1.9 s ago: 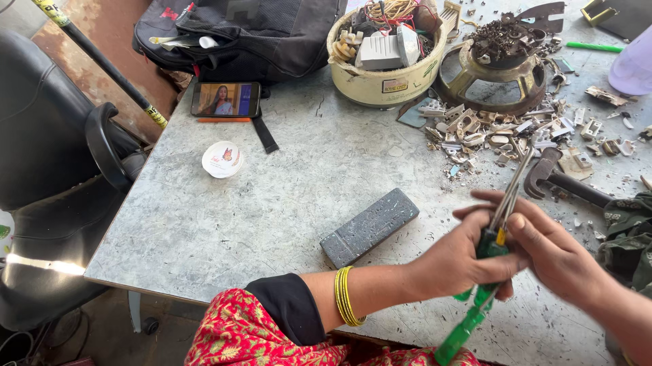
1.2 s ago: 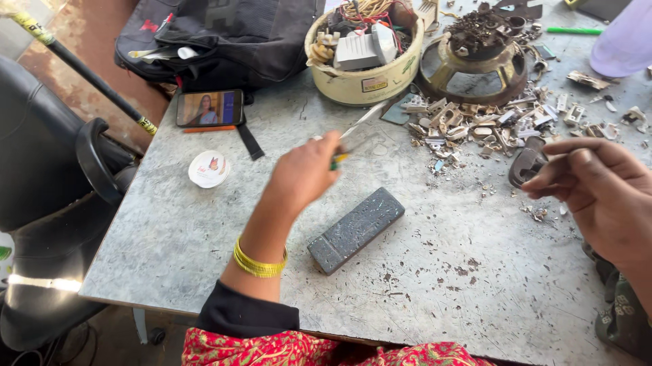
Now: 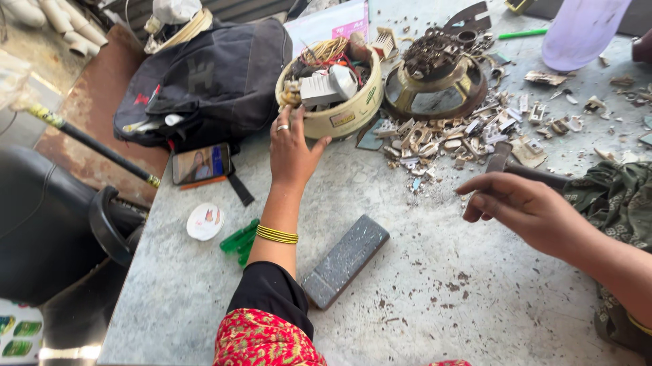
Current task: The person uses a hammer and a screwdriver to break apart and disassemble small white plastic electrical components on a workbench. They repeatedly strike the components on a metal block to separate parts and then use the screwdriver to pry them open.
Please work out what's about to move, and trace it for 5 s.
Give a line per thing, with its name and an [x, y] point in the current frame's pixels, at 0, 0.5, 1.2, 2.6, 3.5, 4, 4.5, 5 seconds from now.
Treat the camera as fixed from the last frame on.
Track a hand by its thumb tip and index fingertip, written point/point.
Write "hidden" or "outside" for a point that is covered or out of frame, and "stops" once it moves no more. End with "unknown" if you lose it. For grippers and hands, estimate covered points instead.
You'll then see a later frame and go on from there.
round cream tub of wires and scrap: [330, 94] [329, 90] [326, 78] [313, 121] [316, 122] [320, 120] [319, 122] [320, 135]
white ribbed plastic casing: [319, 88] [319, 88] [325, 69] [323, 123] [308, 120] [307, 116] [314, 127] [317, 140]
small flat blue and dark plate: [371, 136] [371, 136] hidden [440, 165] [441, 161] [439, 158] [461, 143] [435, 193]
left hand: [329, 140]/[300, 107] [324, 128]/[305, 108] [323, 113]/[303, 91] [369, 163]/[346, 156] [326, 149]/[293, 129] [314, 135]/[296, 126] [336, 155]/[315, 145] [335, 163]/[319, 157]
right hand: [476, 200]/[461, 191] [447, 204]/[439, 189] [311, 163]/[327, 130] [486, 177]/[490, 166] [444, 191]/[434, 169] [444, 195]/[435, 174] [480, 151]/[481, 147] [447, 196]/[443, 183]

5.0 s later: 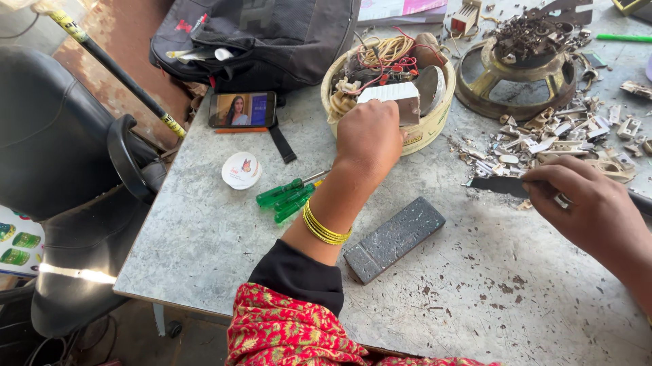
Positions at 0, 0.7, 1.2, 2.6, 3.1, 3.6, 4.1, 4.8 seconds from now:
grey rectangular metal block: [394, 239] [394, 239] [394, 239] [394, 239] [394, 241] [386, 218] [408, 211] [500, 238]
claw hammer with dark handle: [640, 201] [640, 201] [640, 201] [642, 192] outside outside outside outside
small flat blue and dark plate: [501, 186] [501, 269] hidden hidden hidden hidden hidden hidden
left hand: [405, 132]/[388, 121] [459, 153]/[438, 122] [386, 134]/[369, 110] [472, 229]/[472, 171] [415, 208]/[420, 193] [402, 195]/[401, 184] [411, 228]/[422, 182] [524, 192]/[541, 173]
right hand: [523, 193]/[521, 179] [528, 249]/[511, 244] outside [628, 202]/[631, 190] outside outside [577, 174]/[557, 169] [552, 217]/[536, 200]

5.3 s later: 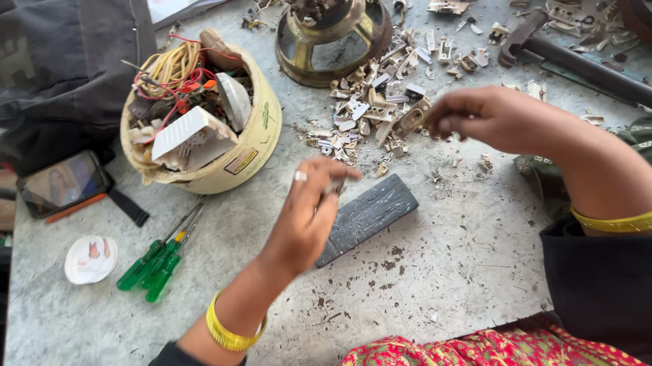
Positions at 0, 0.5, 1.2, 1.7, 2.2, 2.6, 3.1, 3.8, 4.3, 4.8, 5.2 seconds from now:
grey rectangular metal block: [365, 219] [365, 219] [367, 210] [379, 221] [380, 220] [367, 195] [365, 201] stops
claw hammer with dark handle: [576, 63] [576, 63] [576, 63] [576, 63] hidden hidden hidden [572, 52] [452, 141] [433, 152] [430, 168]
small white switch piece with terminals: [334, 186] [341, 201] [360, 222] [377, 230] [391, 225] [370, 181] [347, 169] [316, 153] stops
rectangular off-white switch housing: [410, 120] [410, 120] [410, 120] [469, 89] [434, 120] [411, 140] [377, 185] [373, 185] stops
left hand: [331, 194]/[354, 176] [344, 218]/[356, 199] [374, 252]/[365, 202] [380, 262]/[378, 209] [385, 255]/[385, 207] [363, 198]/[363, 178] [322, 177]/[315, 150] [370, 205]/[365, 175] [367, 206]/[357, 187] stops
right hand: [439, 130]/[424, 124] [491, 131]/[501, 126] [444, 124]/[434, 100] [494, 90]/[488, 74] [441, 133]/[435, 122] [423, 163]/[420, 154] [454, 155]/[443, 136] [558, 63]/[572, 42] [443, 155]/[444, 129] [419, 178]/[403, 148] [424, 195]/[412, 172]

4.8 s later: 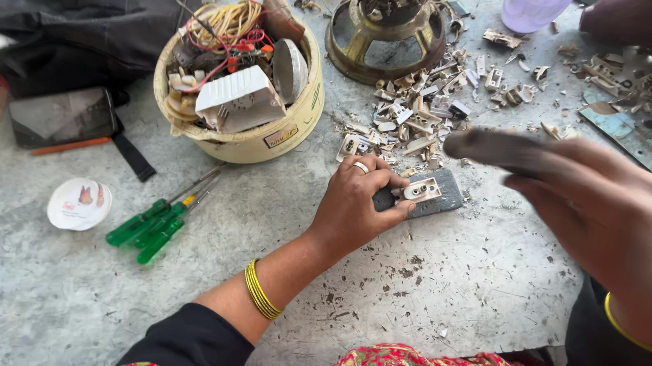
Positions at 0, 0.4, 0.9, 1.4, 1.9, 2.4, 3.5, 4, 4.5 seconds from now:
claw hammer with dark handle: [530, 161] [526, 175] [524, 173] [503, 193] [551, 162] [525, 166] stops
rectangular off-white switch housing: [421, 190] [422, 191] [425, 189] [428, 193] [408, 167] [407, 173] [422, 185] [423, 183] hidden
left hand: [411, 208]/[403, 187] [411, 208]/[403, 186] [413, 207]/[408, 183] [419, 208]/[413, 181] [398, 168]/[395, 166] [400, 173]/[397, 162] [428, 215]/[425, 199] [430, 216]/[428, 200] [423, 211]/[423, 198]
right hand: [487, 186]/[477, 154] [488, 204]/[482, 179] [492, 195]/[489, 167] [486, 204]/[478, 176] [518, 158]/[523, 129] [445, 194]/[442, 179] [444, 215]/[443, 195] [443, 221]/[442, 199] [448, 215]/[439, 200]

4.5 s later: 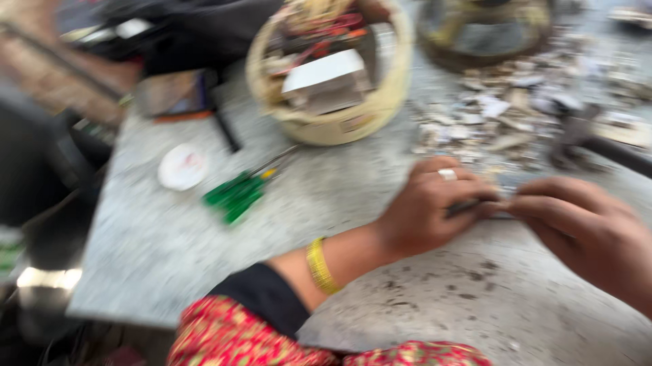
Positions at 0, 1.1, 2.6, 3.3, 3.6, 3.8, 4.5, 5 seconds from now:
rectangular off-white switch housing: hidden [486, 182] [488, 190] [488, 190] [488, 190] [488, 190] [490, 192] [473, 163]
left hand: [489, 212]/[492, 199] [488, 217]/[488, 199] [512, 25]/[500, 22] outside outside [415, 22]/[401, 14] [478, 214]/[482, 178] [491, 174]/[490, 147]
right hand: [521, 221]/[512, 204] [503, 222]/[507, 205] [522, 200]/[526, 187] [511, 208]/[524, 203] [522, 200]/[529, 194] [530, 198]/[532, 188] [570, 186]/[570, 166] [551, 195]/[541, 175]

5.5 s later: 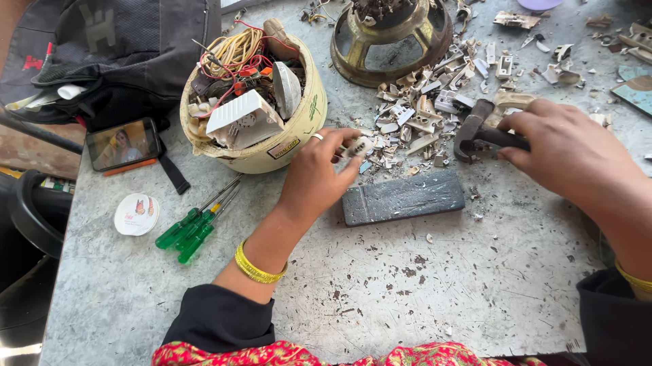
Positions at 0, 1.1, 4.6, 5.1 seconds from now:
claw hammer with dark handle: [530, 144] [477, 174] [480, 142] [482, 143]
small white switch piece with terminals: [358, 148] [392, 198] [403, 201] [406, 200]
left hand: [362, 161]/[359, 140] [395, 214]/[385, 193] [412, 217]/[404, 191] [408, 226]/[410, 189]
right hand: [504, 153]/[513, 129] [456, 197]/[453, 182] [463, 154]/[475, 152] [465, 157]/[477, 155]

